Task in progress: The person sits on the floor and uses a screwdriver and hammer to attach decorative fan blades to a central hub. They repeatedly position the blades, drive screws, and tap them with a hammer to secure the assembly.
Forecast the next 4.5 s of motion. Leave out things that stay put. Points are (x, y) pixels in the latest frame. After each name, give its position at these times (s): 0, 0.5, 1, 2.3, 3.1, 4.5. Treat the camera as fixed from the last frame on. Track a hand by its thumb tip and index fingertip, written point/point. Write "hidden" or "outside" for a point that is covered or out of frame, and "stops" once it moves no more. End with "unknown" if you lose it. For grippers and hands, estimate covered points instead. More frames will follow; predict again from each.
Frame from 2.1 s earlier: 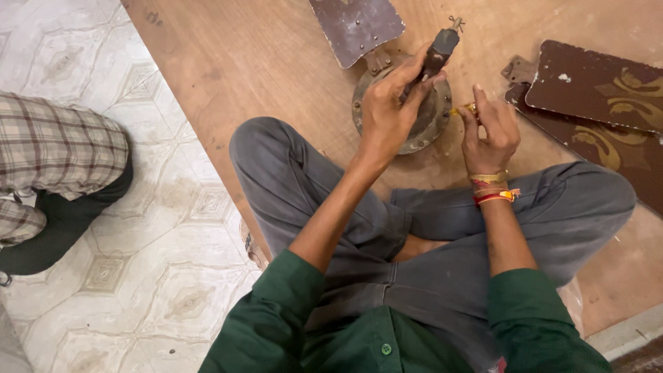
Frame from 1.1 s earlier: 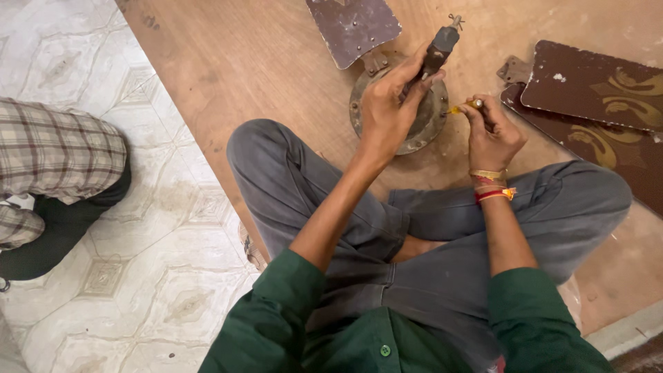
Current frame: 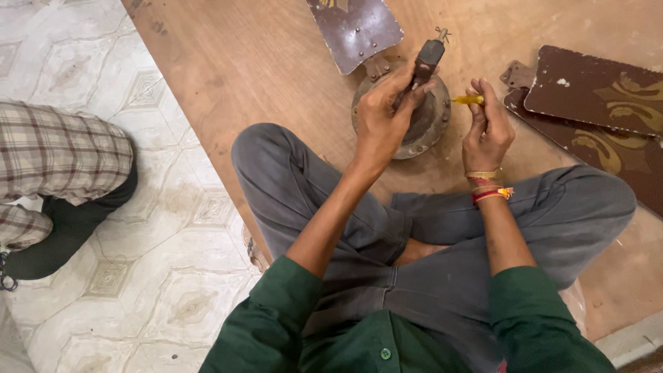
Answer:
right hand: (479, 102)/(484, 78) (477, 104)/(482, 79) (466, 100)/(475, 77) (466, 96)/(478, 70) (466, 93)/(475, 67) (470, 102)/(482, 82)

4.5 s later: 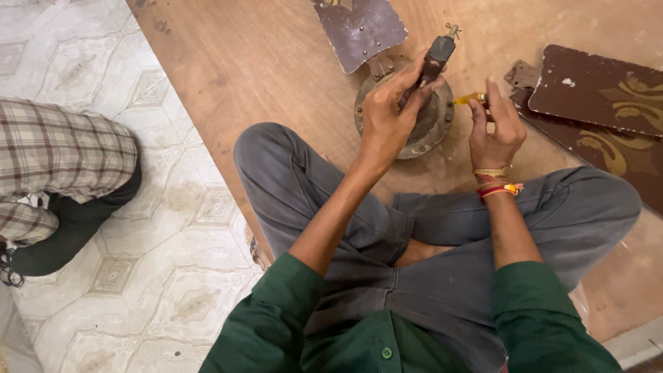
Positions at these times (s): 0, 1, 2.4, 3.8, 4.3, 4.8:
ceiling fan hub with downrod and attached blade: (412, 106) (413, 105) (406, 106) (412, 109) (420, 103) (433, 111)
yellow screwdriver: (468, 99) (464, 99) (456, 95) (492, 138) (481, 164) (460, 180)
left hand: (431, 86)/(429, 56) (432, 85)/(432, 55) (433, 84)/(426, 50) (428, 81)/(437, 56) (426, 66)/(428, 43) (440, 70)/(443, 46)
right hand: (473, 101)/(486, 81) (467, 100)/(477, 75) (463, 88)/(464, 70) (510, 137)/(516, 125) (510, 123)/(492, 128) (452, 138)/(446, 153)

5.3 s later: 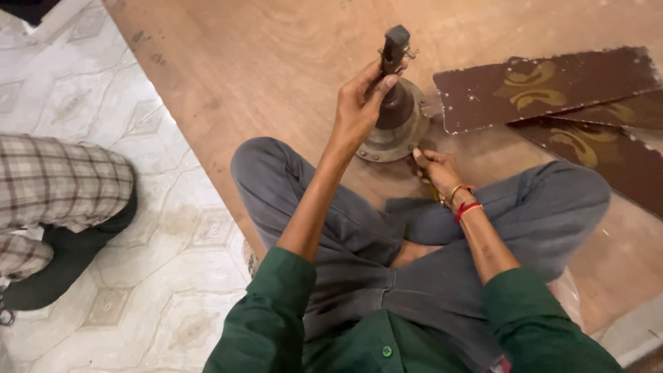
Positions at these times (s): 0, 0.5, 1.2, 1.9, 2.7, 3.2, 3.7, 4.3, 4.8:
ceiling fan hub with downrod and attached blade: (393, 112) (379, 113) (373, 109) (376, 110) (374, 109) (370, 112) stops
yellow screwdriver: (431, 184) (440, 172) (434, 107) (429, 96) (425, 89) (415, 94) stops
left hand: (393, 77)/(396, 56) (384, 94)/(384, 75) (381, 94)/(376, 72) stops
right hand: (414, 150)/(408, 161) (439, 156)/(435, 146) (445, 104)/(458, 97) (441, 91)/(451, 88) (431, 79)/(436, 76) (418, 89)/(417, 84) (426, 86)/(424, 81) (422, 86)/(424, 76) (419, 86)/(418, 75)

